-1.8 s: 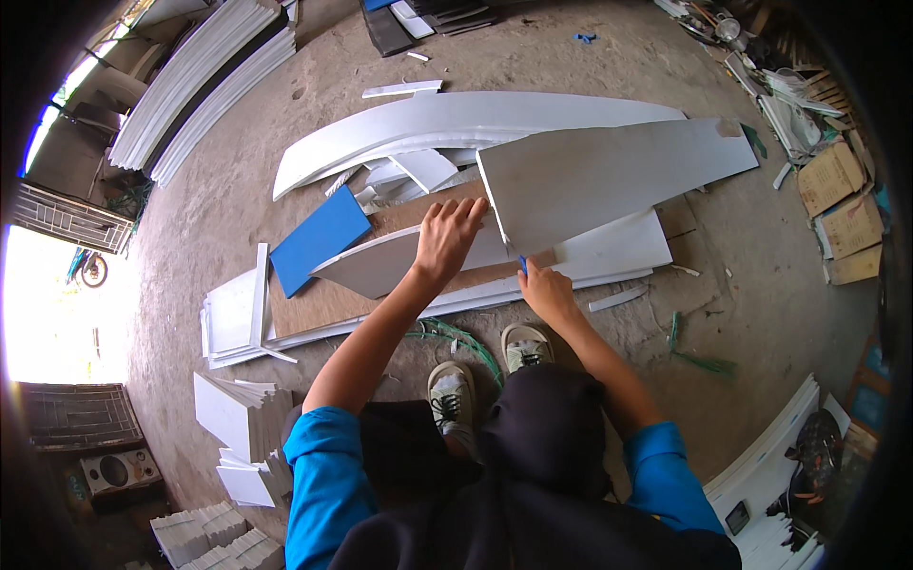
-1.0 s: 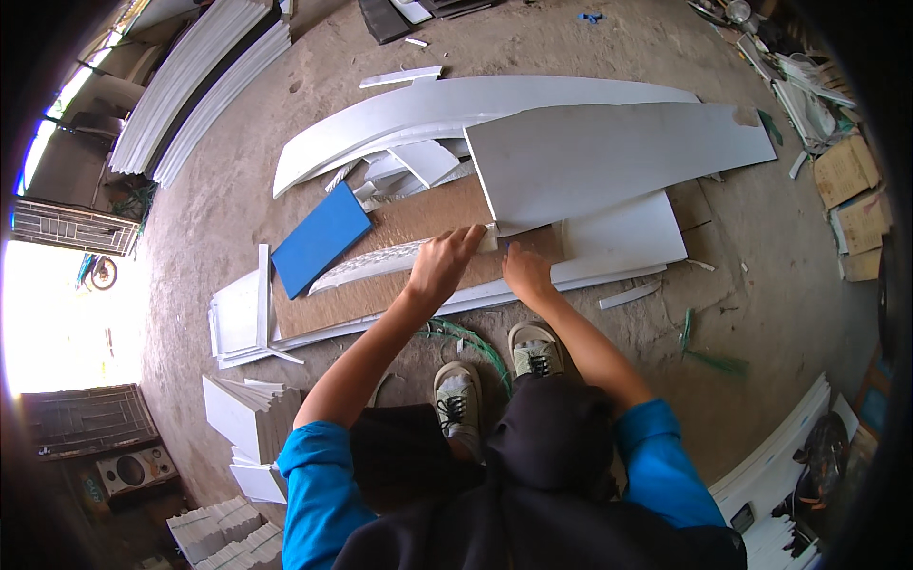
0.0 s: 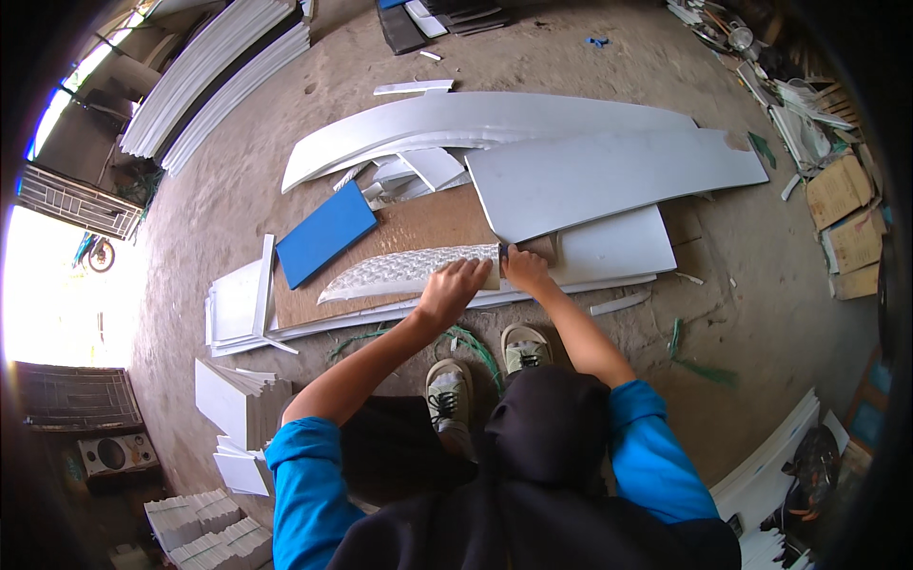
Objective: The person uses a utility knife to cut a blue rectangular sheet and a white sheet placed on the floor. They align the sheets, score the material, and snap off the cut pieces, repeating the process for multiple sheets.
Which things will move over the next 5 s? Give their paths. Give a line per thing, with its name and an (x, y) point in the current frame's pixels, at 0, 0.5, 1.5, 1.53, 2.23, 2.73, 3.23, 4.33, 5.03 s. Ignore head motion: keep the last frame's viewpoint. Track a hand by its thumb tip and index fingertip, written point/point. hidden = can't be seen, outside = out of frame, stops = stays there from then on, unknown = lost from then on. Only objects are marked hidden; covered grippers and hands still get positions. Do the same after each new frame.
short white foam panel: (409, 272) (412, 278) (410, 281) (408, 280) (410, 278) (405, 231) (415, 218) (418, 230) (414, 229)
long white foam sheet: (616, 174) (616, 174) (616, 174) (616, 174) (616, 174) (616, 174) (616, 174) (600, 175) (604, 158)
left hand: (470, 282)/(488, 260) (474, 293)/(489, 267) (469, 296)/(484, 276) (469, 295)/(484, 275) (467, 286)/(485, 264) (452, 204)/(455, 183) (487, 261)/(472, 204) (476, 250)/(475, 211) (485, 223)/(478, 206)
right hand: (504, 260)/(514, 256) (508, 270)/(517, 268) (508, 263)/(518, 262) (508, 266)/(518, 264) (504, 265)/(512, 260) (502, 251)/(512, 249) (502, 258)/(513, 260) (504, 276)/(517, 267) (498, 246)/(509, 235)

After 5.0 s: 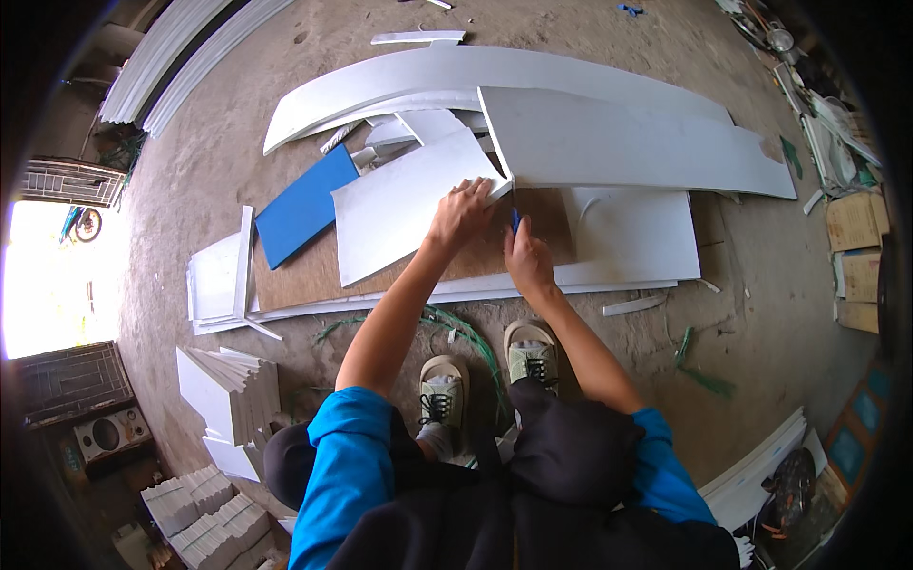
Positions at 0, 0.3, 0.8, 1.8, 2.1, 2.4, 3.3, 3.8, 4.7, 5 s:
blue rectangular sheet: (304, 204) (304, 204) (304, 204) (304, 204) (304, 204) (316, 203) (214, 237) (388, 210) (400, 231) (401, 233)
blue utility knife: (516, 222) (522, 226) (520, 236) (505, 215) (495, 220) (500, 220) (475, 222) (532, 271) (528, 278) (528, 278)
short white foam panel: (411, 207) (410, 206) (411, 207) (408, 213) (408, 213) (408, 213) (408, 213) (408, 213) (387, 183) (386, 183)
long white foam sheet: (638, 144) (638, 146) (636, 152) (616, 143) stops
left hand: (495, 205)/(489, 184) (489, 204)/(489, 181) (485, 217)/(486, 189) (374, 276)/(346, 256) (354, 262)/(333, 256) (292, 241)/(287, 262) (212, 291)/(215, 300) (331, 273)/(321, 261) (345, 282)/(328, 269) (348, 284)/(331, 272)
right hand: (508, 233)/(522, 222) (515, 236)/(526, 231) (513, 245)/(523, 244) (514, 210)/(520, 210) (507, 215)/(520, 214) (516, 216)/(528, 214) (492, 218)/(506, 209) (535, 222)/(543, 203) (485, 219)/(488, 201) (484, 221)/(488, 204)

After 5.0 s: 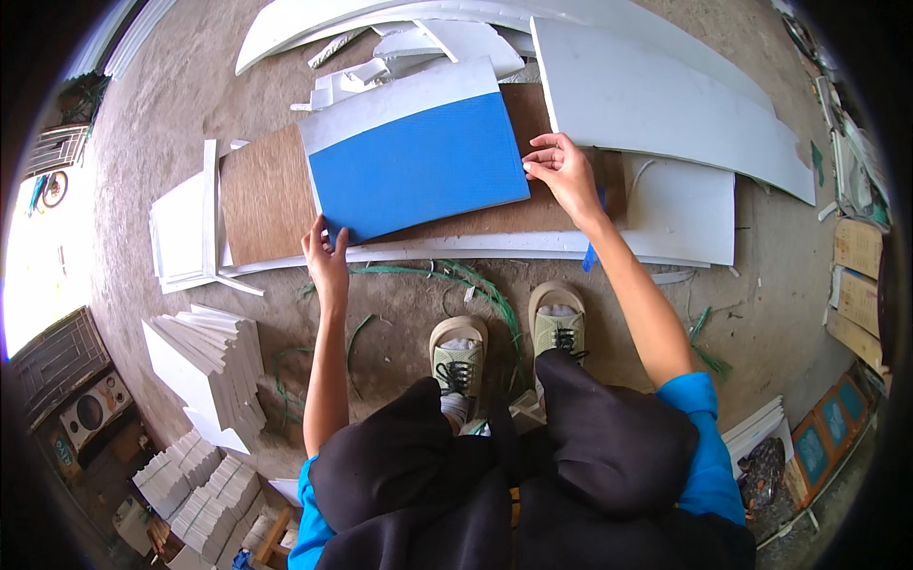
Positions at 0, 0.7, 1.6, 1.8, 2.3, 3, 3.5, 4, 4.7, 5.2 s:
blue rectangular sheet: (418, 167) (419, 167) (413, 173) (417, 171) (340, 155) (337, 247) (312, 251) (361, 211) (414, 190) (404, 183)
short white foam panel: (405, 103) (404, 104) (393, 107) (395, 105) (420, 35) (476, 175) (437, 230) (438, 297) (447, 258) (440, 253)
left hand: (345, 228)/(322, 213) (348, 228)/(325, 213) (354, 230)/(346, 239) (356, 220)/(354, 227) (291, 171)/(252, 164) (331, 167)/(267, 129) (323, 165)/(241, 142) (265, 240)/(237, 202) (355, 213)/(327, 195) (355, 219)/(324, 200)
right hand: (528, 164)/(534, 144) (527, 167)/(533, 145) (521, 164)/(534, 141) (523, 164)/(536, 142) (547, 95)/(590, 52) (383, 125)/(336, 64) (398, 103)/(338, 31) (551, 91)/(565, 62) (514, 159)/(528, 119) (518, 165)/(531, 121)

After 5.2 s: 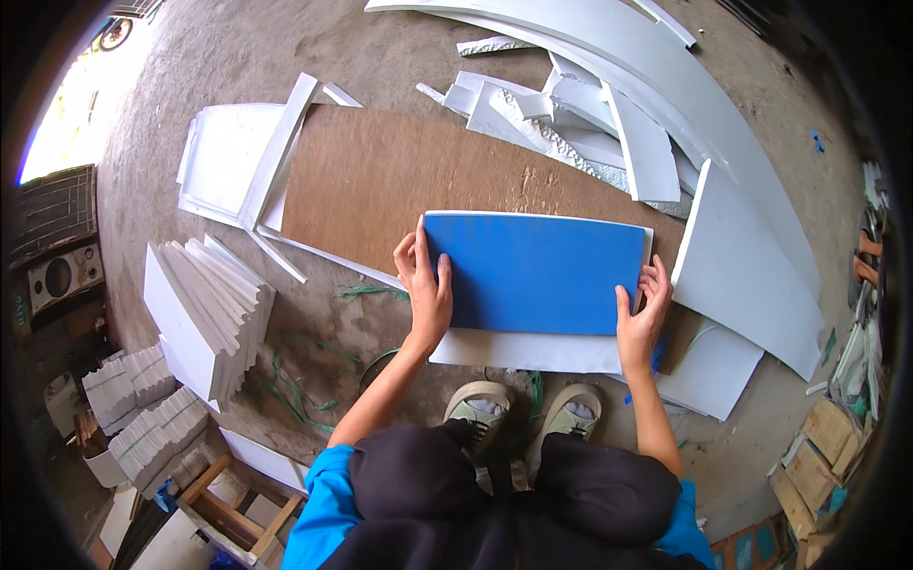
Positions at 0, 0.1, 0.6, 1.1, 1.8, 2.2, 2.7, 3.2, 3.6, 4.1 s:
blue utility knife: (658, 353) (658, 353) (658, 353) (658, 353) (653, 369) (665, 348) (666, 318) (665, 313) (645, 299) (631, 236)
short white foam panel: (528, 348) (529, 347) (526, 346) (535, 344) (561, 359) (580, 362) stops
left hand: (444, 257)/(420, 221) (444, 259)/(421, 222) (442, 257)/(419, 220) (447, 246)/(444, 213) (608, 243)/(611, 197) (626, 246)/(619, 213) (619, 245)/(607, 212) stops
right hand: (623, 287)/(658, 259) (622, 289)/(656, 261) (620, 289)/(651, 258) (654, 316)/(667, 299) (639, 377)/(639, 368) (668, 354)/(643, 378) (666, 321)/(648, 354) (666, 317)/(647, 345) (639, 313)/(640, 303) (627, 254)/(638, 237)

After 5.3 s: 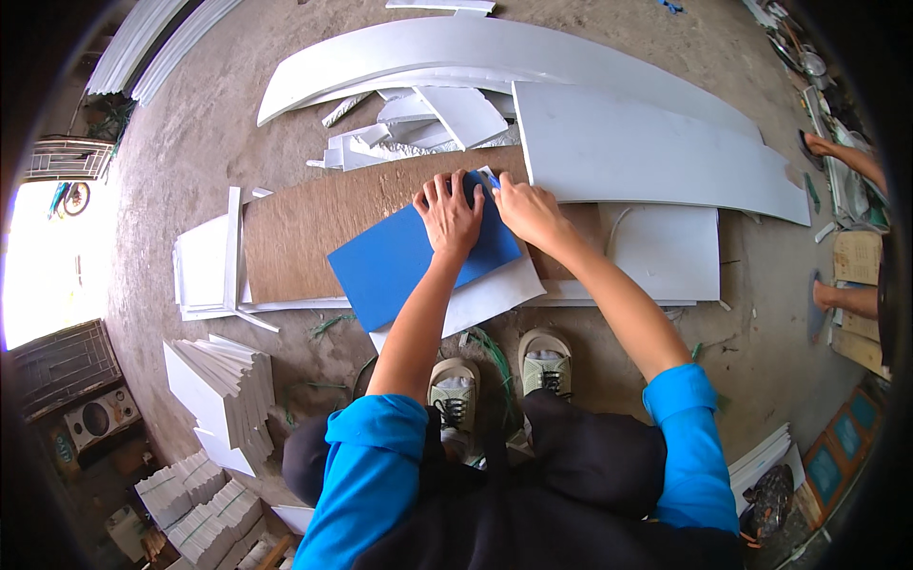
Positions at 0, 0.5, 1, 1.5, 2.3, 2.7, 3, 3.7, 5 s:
blue utility knife: (492, 181) (483, 178) (538, 273) (484, 179) (531, 238) (489, 181) (493, 180) (532, 231) (532, 276)
right hand: (500, 193)/(511, 189) (487, 185)/(496, 182) (549, 281)/(553, 280) (493, 188)/(501, 185) (534, 246)/(546, 248) (494, 188)/(504, 188) (489, 184)/(496, 183) (537, 242)/(543, 244) (539, 288)/(545, 286)

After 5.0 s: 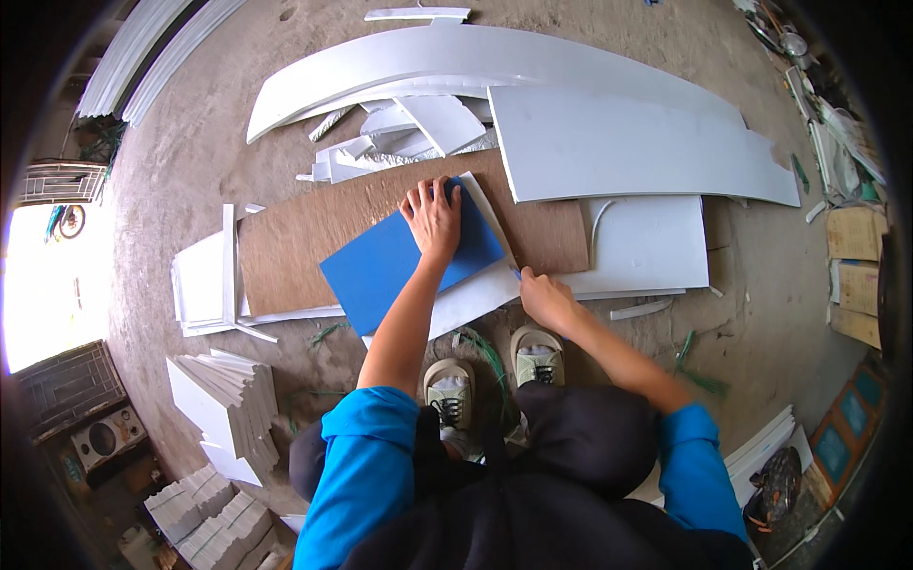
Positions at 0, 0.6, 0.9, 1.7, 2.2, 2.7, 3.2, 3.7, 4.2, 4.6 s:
blue rectangular sheet: (409, 258) (412, 261) (382, 243) (369, 250) (407, 270) (449, 327) stops
blue utility knife: (519, 274) (519, 277) (527, 263) (525, 163) (540, 172) (561, 170) (527, 166) (498, 181) (486, 182) (485, 184)
short white foam panel: (464, 298) (441, 312) (423, 286) (336, 265) (325, 292) (313, 292) (338, 280) (338, 271) stops
left hand: (459, 191)/(443, 179) (458, 224)/(429, 184) (439, 207)/(405, 158) (459, 207)/(438, 157) (423, 168)/(424, 140) (434, 160)/(440, 131) (447, 162)/(437, 140) (448, 152)/(438, 137) stops
right hand: (527, 285)/(532, 283) (520, 288)/(529, 285) (528, 277)/(540, 272) (504, 167)/(518, 162) (532, 183)/(535, 151) (559, 188)/(560, 141) (531, 188)/(532, 183) (502, 203)/(522, 199) (488, 204)/(511, 196) (485, 207)/(507, 202)

